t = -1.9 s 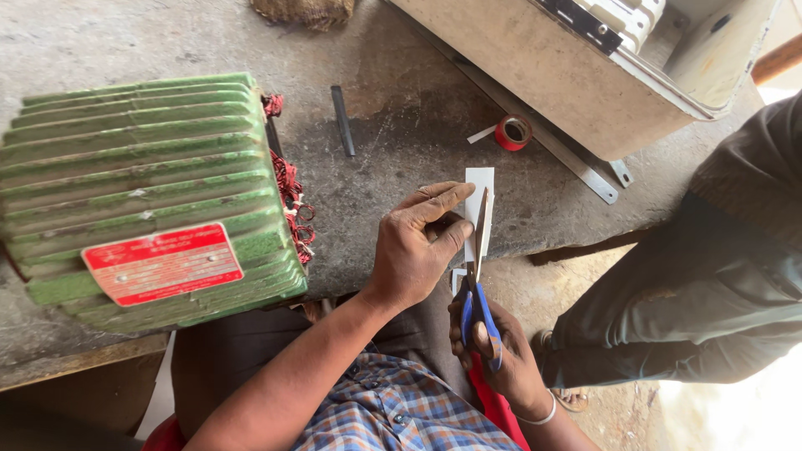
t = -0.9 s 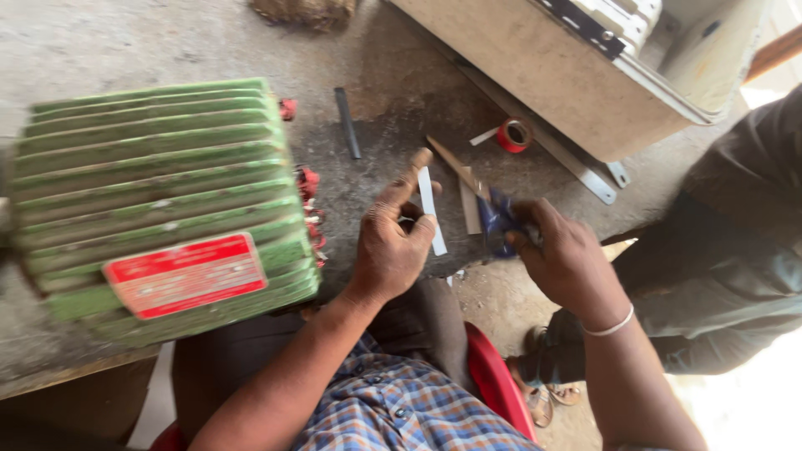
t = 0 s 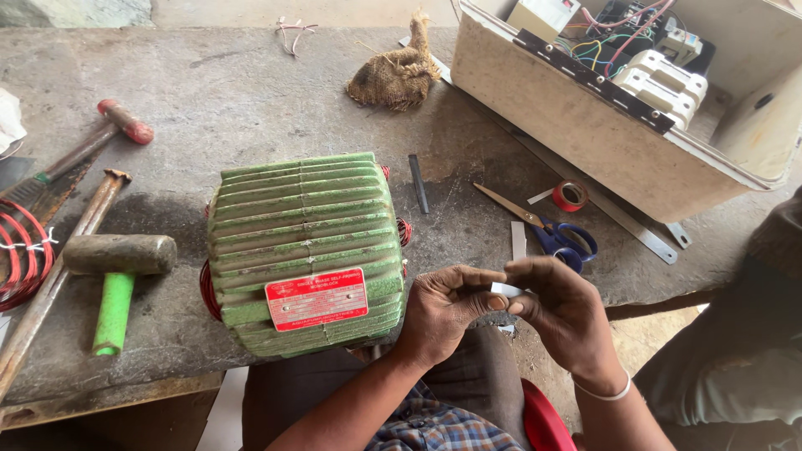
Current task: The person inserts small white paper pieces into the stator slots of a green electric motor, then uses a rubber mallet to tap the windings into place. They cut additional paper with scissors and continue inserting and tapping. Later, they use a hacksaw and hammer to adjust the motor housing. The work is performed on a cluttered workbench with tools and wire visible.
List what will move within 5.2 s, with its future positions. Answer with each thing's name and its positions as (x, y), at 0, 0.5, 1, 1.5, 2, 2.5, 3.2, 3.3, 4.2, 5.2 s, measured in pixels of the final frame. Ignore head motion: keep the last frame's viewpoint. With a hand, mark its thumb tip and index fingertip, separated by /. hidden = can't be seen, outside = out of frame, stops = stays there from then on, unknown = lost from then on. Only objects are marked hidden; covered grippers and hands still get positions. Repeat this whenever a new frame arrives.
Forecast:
green electric motor stator: (307, 253) (307, 253) (307, 253) (307, 253) (307, 253) (307, 253) (261, 262) (262, 263) (318, 255) (325, 256)
narrow white paper strip: (504, 289) (514, 297) (512, 300) (505, 295) (500, 303) (467, 357) hidden hidden hidden hidden
left hand: (501, 302)/(503, 282) (517, 303)/(513, 296) (519, 298)/(518, 292) (523, 301)/(522, 295) (516, 310)/(516, 301) (460, 365)/(463, 361) (182, 215)/(206, 217) (190, 213)/(215, 215) (252, 236)/(269, 218) (280, 254)/(274, 226)
right hand: (512, 308)/(510, 275) (517, 301)/(521, 290) (522, 302)/(529, 291) (528, 299)/(533, 288) (526, 308)/(531, 296) (473, 376)/(470, 354) (368, 268)/(355, 240) (368, 260)/(348, 236) (366, 247)/(356, 227) (363, 259)/(360, 234)

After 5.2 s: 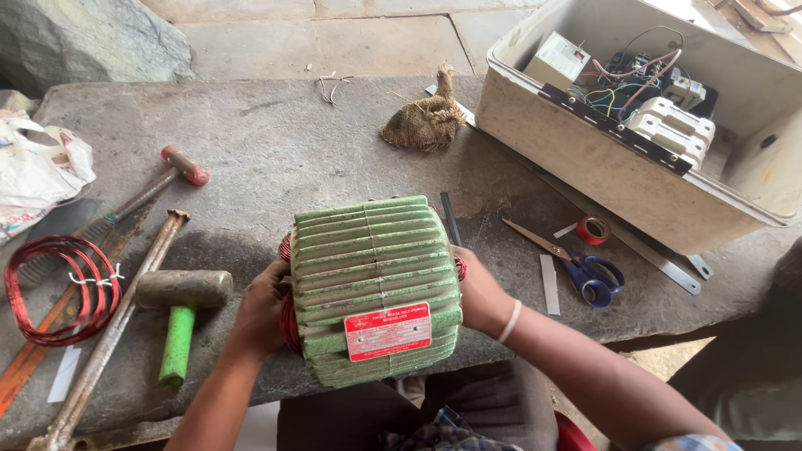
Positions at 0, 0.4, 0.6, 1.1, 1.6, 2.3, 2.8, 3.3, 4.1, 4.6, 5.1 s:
green electric motor stator: (373, 291) (378, 289) (378, 294) (364, 293) (360, 292) (377, 277) (377, 277) (377, 277) (377, 277) (325, 310) (316, 320)
green-handled rubber mallet: (182, 308) (182, 308) (182, 308) (182, 308) (182, 308) (182, 308) (182, 308) (182, 308) (528, 372) (477, 303) (499, 309)
left hand: (324, 288)/(315, 261) (327, 292)/(314, 257) (323, 295)/(313, 266) (280, 335)/(276, 323) (296, 324)/(294, 299) outside unknown
right hand: (405, 292)/(399, 268) (421, 264)/(417, 236) (430, 241)/(420, 224) (408, 291)/(411, 232) (406, 290)/(409, 230) (528, 358)/(533, 332) unknown

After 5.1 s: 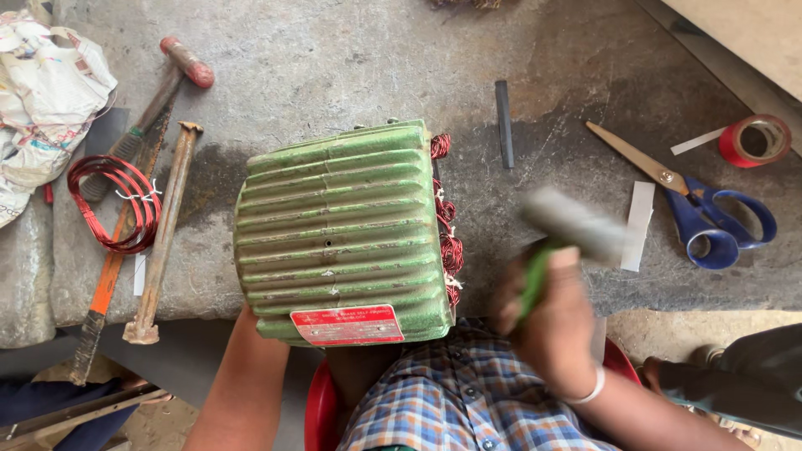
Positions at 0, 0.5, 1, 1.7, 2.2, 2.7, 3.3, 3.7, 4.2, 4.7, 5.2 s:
green electric motor stator: (345, 234) (339, 233) (339, 231) (334, 229) (337, 224) (357, 217) (413, 200) (367, 237) (532, 158) (529, 152) (531, 144)
green-handled rubber mallet: (558, 244) (540, 231) (607, 302) (541, 242) (500, 226) (496, 232) (616, 342) (200, 388) (195, 290) (283, 260) (260, 273)
left hand: (295, 204)/(302, 184) (296, 203)/(303, 182) (296, 208)/(304, 186) (291, 211)/(301, 189) (297, 204)/(310, 183) (308, 241)/(315, 216) (323, 222)/(328, 220) (201, 437)/(233, 379) (231, 311)/(231, 287) (287, 278)/(315, 264) (282, 285)/(300, 259)
right hand: (535, 253)/(507, 260) (519, 249)/(495, 256) (496, 276)/(487, 255) (492, 279)/(490, 271) (477, 270)/(471, 256) (500, 254)/(501, 248) (600, 341)/(638, 325) (427, 394)/(417, 366) (547, 167)/(537, 153) (543, 160)/(534, 146) (541, 147)/(533, 132)

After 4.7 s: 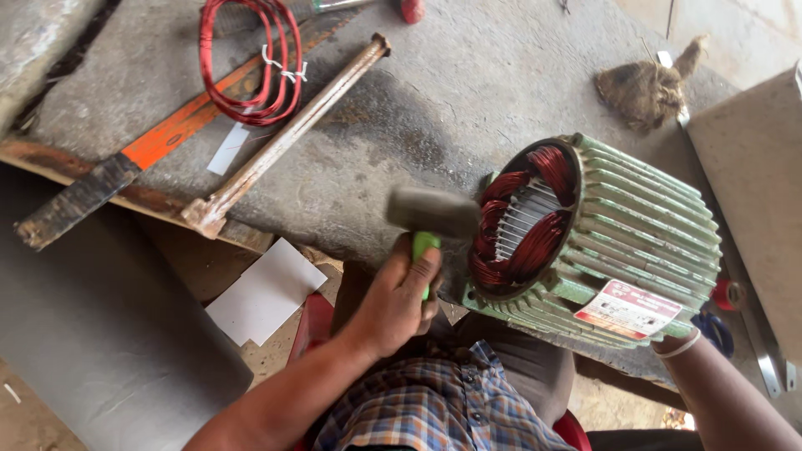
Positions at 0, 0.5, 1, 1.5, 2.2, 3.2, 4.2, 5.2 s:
green electric motor stator: (594, 241) (602, 236) (612, 242) (610, 243) (606, 243) (583, 229) (536, 243) (602, 206)
green-handled rubber mallet: (430, 228) (435, 231) (450, 228) (501, 204) (464, 220) (435, 234) (379, 175) (379, 175)
left hand: (413, 246)/(425, 245) (428, 252)/(436, 235) (452, 267)/(436, 234) (479, 244)/(469, 198) (459, 248)/(455, 224) (420, 246)/(435, 245) (449, 249)/(438, 187) (618, 235)/(604, 127)
right hand: (604, 251)/(598, 238) (612, 243)/(606, 229) (621, 246)/(614, 233) (625, 251)/(619, 237) (621, 247)/(613, 234) (584, 221)/(573, 207) (599, 339)/(570, 260) (659, 229)/(602, 204)

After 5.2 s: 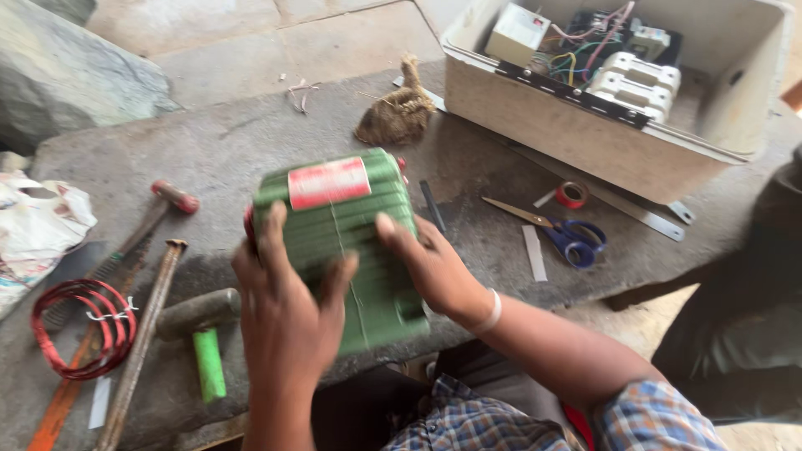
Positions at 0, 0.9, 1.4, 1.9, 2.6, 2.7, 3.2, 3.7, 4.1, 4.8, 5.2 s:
green electric motor stator: (336, 244) (378, 258) stops
orange hacksaw blade with taped grip: (73, 382) (73, 382) (73, 382) (73, 382) (73, 382) (73, 382) (34, 399) outside outside outside outside
rusty metal rod with flared ends: (143, 347) (143, 347) (143, 347) (143, 347) (143, 347) (143, 347) (143, 347) (143, 347) (143, 347) (126, 366) (149, 418)
left hand: (348, 260)/(270, 210) (313, 202)/(315, 177) outside/(263, 445) unknown
right hand: (387, 227)/(365, 230) (420, 306)/(395, 280) (541, 327)/(537, 316) (541, 336)/(537, 325) (505, 305)/(505, 299) (502, 308)/(502, 303) (502, 315)/(503, 311) (500, 308)/(504, 305) outside/(345, 441) outside outside

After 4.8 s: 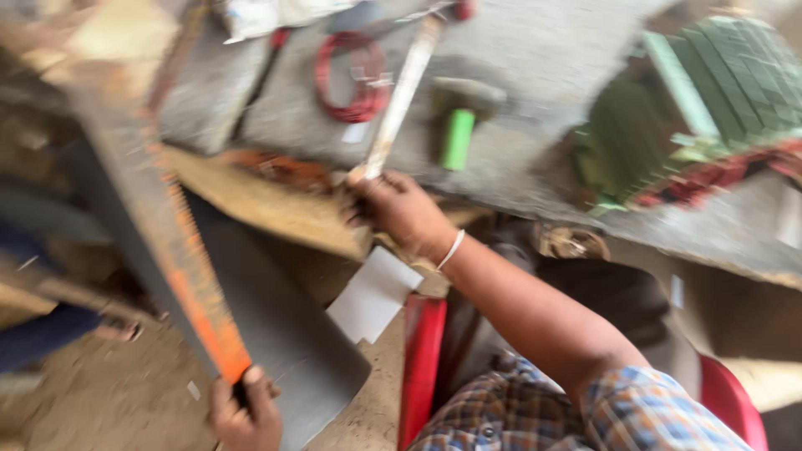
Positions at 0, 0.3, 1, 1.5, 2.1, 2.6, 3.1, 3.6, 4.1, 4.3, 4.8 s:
green electric motor stator: (689, 115) (689, 115) (708, 124) (712, 114) (699, 115) stops
orange hacksaw blade with taped grip: (175, 244) (182, 240) (576, 45) (548, 41) (439, 132) (501, 283) (613, 276) (601, 280) (600, 277) (590, 278) (600, 273)
rusty metal rod with flared ends: (401, 106) (405, 154) (727, 294) (698, 277) (728, 283) outside (755, 291) (703, 291) (648, 268) (714, 268) (731, 267)
left hand: (255, 369)/(253, 383) (287, 332)/(279, 335) (631, 116)/(601, 119) (628, 68)/(597, 83) (424, 252)/(417, 267) (450, 377)/(436, 385) (614, 346)/(613, 361) (611, 346)/(612, 361) (605, 342)/(615, 363) (591, 341)/(601, 361) (600, 327)/(615, 349)
right hand: (356, 175)/(345, 185) (399, 230)/(405, 246) (684, 314)/(673, 337) (667, 296)/(657, 317) (742, 318)/(676, 315) (799, 350)/(729, 332) (749, 339)/(711, 327) (708, 332)/(677, 320) (678, 312)/(690, 271) (716, 315)/(737, 273) (731, 325)/(762, 283)

